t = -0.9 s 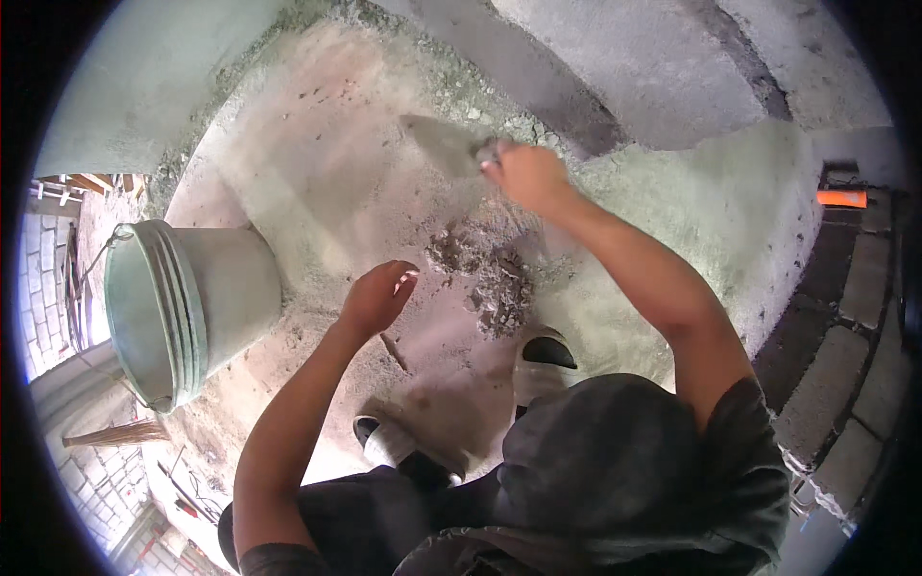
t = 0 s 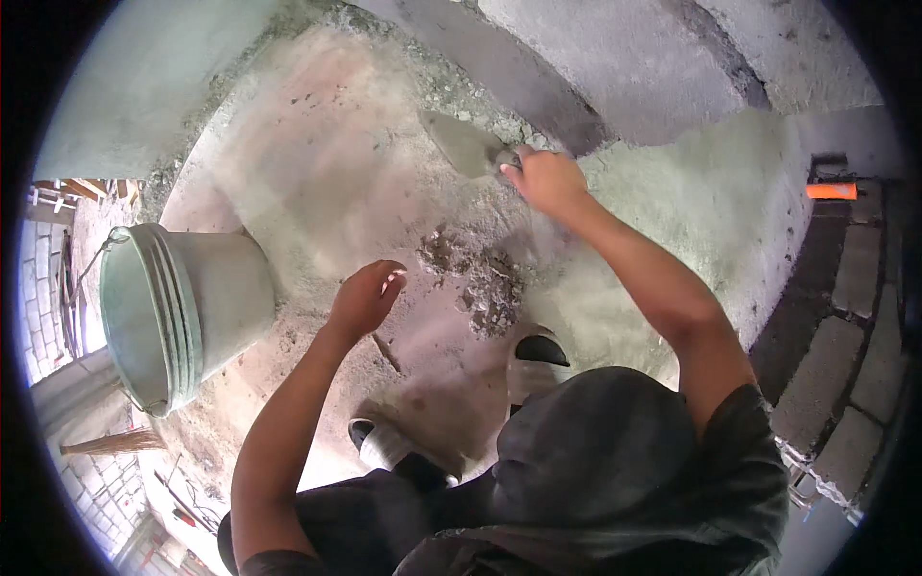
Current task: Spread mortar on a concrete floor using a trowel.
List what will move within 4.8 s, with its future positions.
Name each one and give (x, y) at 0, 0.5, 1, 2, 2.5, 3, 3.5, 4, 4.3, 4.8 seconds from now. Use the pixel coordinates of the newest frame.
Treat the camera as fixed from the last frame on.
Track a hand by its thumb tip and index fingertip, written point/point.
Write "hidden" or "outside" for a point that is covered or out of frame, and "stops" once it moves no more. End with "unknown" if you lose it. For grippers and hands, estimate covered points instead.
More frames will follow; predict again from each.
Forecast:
metal masonry trowel: (475, 148) (479, 148) (462, 166) (435, 117) (426, 106) (411, 138) (395, 97) (369, 119) (399, 97) (374, 98)
left hand: (399, 274)/(400, 263) (394, 277)/(396, 268) (388, 274)/(389, 265) (395, 278)/(395, 269) (405, 277)/(404, 269) (397, 275)/(397, 267) (397, 280)/(396, 271) (389, 282)/(390, 271) (390, 284)/(391, 275) (390, 288)/(391, 280)
right hand: (497, 170)/(521, 163) (503, 172)/(525, 161) (512, 173)/(535, 168) (455, 141)/(476, 134) (443, 128)/(464, 125) (441, 142)/(465, 142) (413, 106)/(433, 105) (407, 117)/(430, 117) (416, 110)/(433, 110) (398, 99)/(419, 98)

